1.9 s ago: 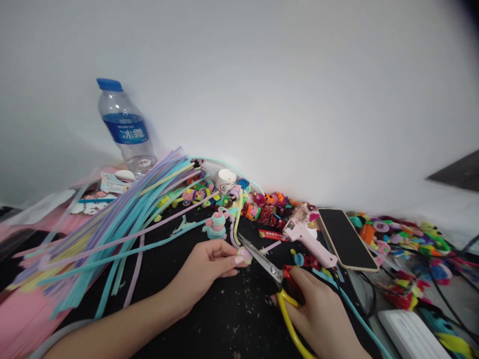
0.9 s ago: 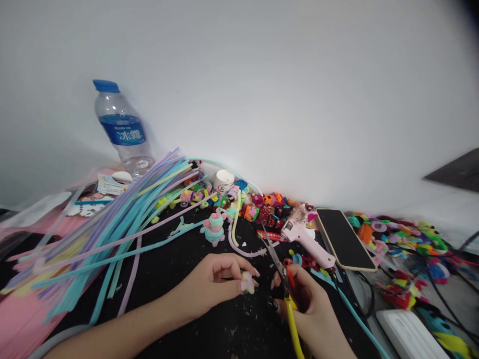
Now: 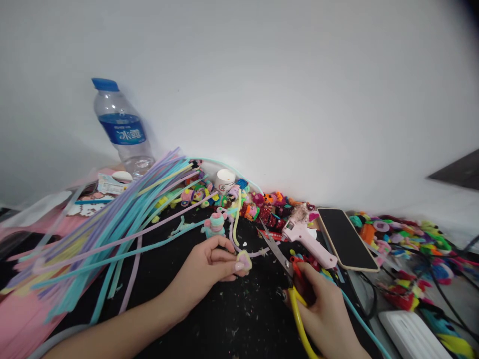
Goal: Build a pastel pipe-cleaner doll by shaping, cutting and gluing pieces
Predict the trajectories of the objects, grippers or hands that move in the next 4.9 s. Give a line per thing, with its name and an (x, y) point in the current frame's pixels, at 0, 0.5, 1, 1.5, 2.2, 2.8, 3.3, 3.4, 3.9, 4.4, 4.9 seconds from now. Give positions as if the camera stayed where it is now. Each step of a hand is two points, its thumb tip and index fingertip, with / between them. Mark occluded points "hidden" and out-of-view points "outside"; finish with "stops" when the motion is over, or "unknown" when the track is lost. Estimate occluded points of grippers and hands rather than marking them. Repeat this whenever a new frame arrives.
scissors with yellow and red handles: (290, 274) (274, 279) (273, 277) (275, 278) (273, 279) (274, 275) (273, 277) (273, 277) (283, 272) (274, 280) (280, 275)
small yellow and lilac pipe-cleaner piece: (244, 262) (241, 255) (239, 247) (238, 246) (238, 247) (238, 250) (239, 251) stops
left hand: (245, 263)/(236, 257) (241, 257)/(237, 249) (237, 249)/(234, 246) (237, 248)/(234, 245) (236, 248)/(233, 245) (238, 250)/(236, 247) (240, 254)/(237, 250) (240, 253)/(237, 250) (241, 254)/(238, 251) stops
right hand: (288, 289)/(289, 277) (284, 296)/(281, 276) (282, 293)/(281, 275) (281, 295)/(280, 284) (278, 295)/(280, 289) (280, 293)/(281, 275) (281, 294)/(279, 275) (281, 292)/(279, 276) (283, 294)/(286, 279) (278, 294)/(278, 282) (281, 292)/(285, 286)

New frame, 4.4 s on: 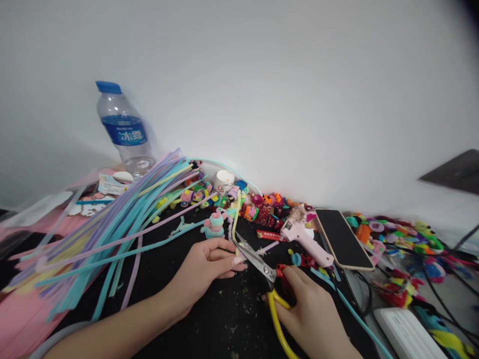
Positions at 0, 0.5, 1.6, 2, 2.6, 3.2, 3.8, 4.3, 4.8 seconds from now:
scissors with yellow and red handles: (272, 278) (278, 273) (273, 273) (272, 274) (273, 275) (279, 270) (279, 271) (277, 274) (273, 276)
left hand: (243, 256)/(240, 253) (241, 254)/(240, 251) (240, 254)/(243, 256) (241, 256)/(243, 261) (242, 259)/(245, 261) (239, 254)/(243, 245) (243, 261)/(247, 247) (244, 258)/(244, 259) (244, 261)/(240, 264)
right hand: (276, 292)/(277, 280) (279, 290)/(283, 284) (276, 288)/(280, 270) (275, 290)/(280, 269) (278, 290)/(281, 280) (280, 289)/(284, 273) (280, 288)/(282, 268) (278, 289)/(281, 269) (279, 290)/(279, 273)

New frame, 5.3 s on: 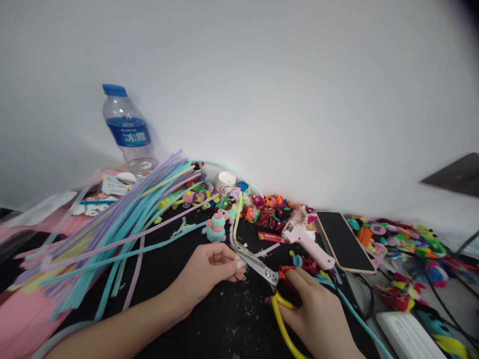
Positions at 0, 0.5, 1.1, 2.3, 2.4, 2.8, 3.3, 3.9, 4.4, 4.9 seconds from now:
scissors with yellow and red handles: (275, 280) (286, 274) (274, 279) (275, 276) (272, 278) (273, 279) (274, 282) (274, 283) (275, 279) (273, 283)
small yellow and lilac pipe-cleaner piece: (242, 263) (242, 254) (241, 257) (243, 254) (243, 254) (243, 254) (243, 255) (243, 253) stops
left hand: (246, 263)/(242, 268) (243, 256)/(245, 262) (245, 259)/(248, 267) (244, 256)/(246, 267) (243, 258)/(247, 268) (244, 257)/(251, 268) (242, 259)/(250, 269) (244, 257)/(249, 268) (243, 254)/(247, 262) (240, 255)/(247, 262)
right hand: (281, 295)/(281, 284) (282, 293)/(288, 276) (279, 294)/(279, 273) (280, 297)/(282, 279) (278, 298)/(278, 279) (278, 300)/(278, 279) (282, 299)/(277, 285) (280, 298)/(279, 298) (279, 298)/(281, 285) (276, 300)/(276, 292)

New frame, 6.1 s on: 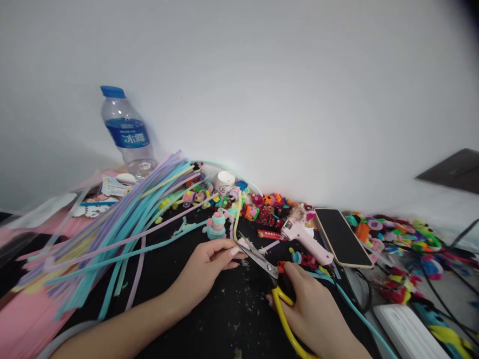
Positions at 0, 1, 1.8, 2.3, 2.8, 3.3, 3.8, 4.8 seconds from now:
scissors with yellow and red handles: (274, 274) (272, 276) (276, 277) (276, 277) (275, 279) (273, 279) (273, 280) (294, 267)
right hand: (278, 290)/(279, 278) (276, 290)/(277, 290) (281, 292)/(279, 276) (280, 294)/(278, 279) (280, 296)/(281, 289) (276, 295)/(276, 289) (276, 293)/(282, 294) (282, 282)/(293, 289)

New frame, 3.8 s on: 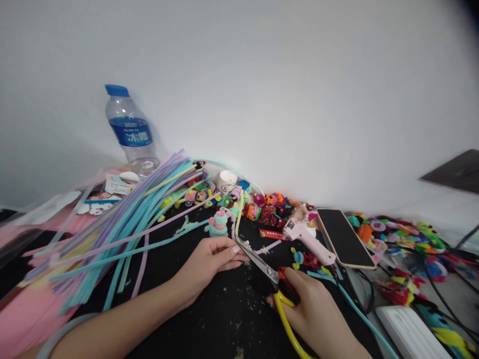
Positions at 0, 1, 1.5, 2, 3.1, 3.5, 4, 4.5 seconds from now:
scissors with yellow and red handles: (275, 279) (296, 267) (286, 273) (286, 284) (283, 279) (285, 271) (275, 270) (273, 271)
small yellow and lilac pipe-cleaner piece: (243, 249) (249, 252) (263, 283) (259, 277) (262, 280) (255, 260) (243, 244) (244, 247)
left hand: (242, 246)/(247, 253) (248, 252)/(249, 255) (262, 282)/(261, 281) (260, 276)/(256, 268) (262, 292)/(259, 276) (256, 265)/(253, 252) (244, 247)/(245, 240) (245, 249)/(247, 247)
right hand: (278, 293)/(283, 293) (284, 282)/(295, 289) (271, 284)/(274, 282) (275, 294)/(276, 288) (273, 287)/(275, 284) (281, 287)/(281, 274) (283, 286)/(282, 270) (283, 287)/(280, 268)

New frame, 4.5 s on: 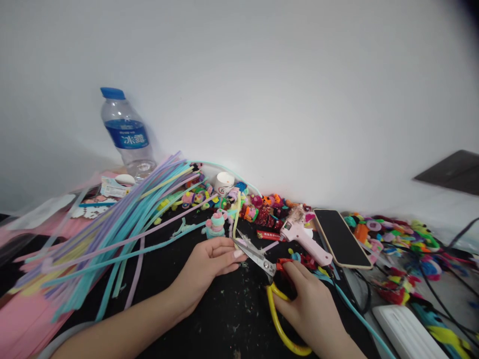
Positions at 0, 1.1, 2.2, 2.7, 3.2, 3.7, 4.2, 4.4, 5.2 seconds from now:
scissors with yellow and red handles: (271, 272) (274, 270) (274, 274) (287, 265) (271, 275) (271, 275) (272, 275) (281, 267) (272, 275)
small yellow and lilac pipe-cleaner piece: (241, 248) (241, 249) (242, 253) (242, 250) (242, 254) (242, 257) (242, 254) (242, 251) (243, 259)
left hand: (241, 251)/(244, 249) (243, 252)/(244, 248) (244, 255)/(243, 256) (243, 253)/(246, 249) (244, 256)/(249, 259) (244, 256)/(247, 259) (245, 256)/(248, 254) (243, 253)/(247, 249) (245, 260)/(250, 264)
right hand: (280, 288)/(277, 270) (280, 285)/(282, 271) (279, 286)/(280, 274) (283, 283)/(288, 271) (275, 287)/(276, 274) (276, 288)/(277, 281) (274, 286)/(282, 288) (279, 285)/(285, 270) (276, 288)/(279, 281)

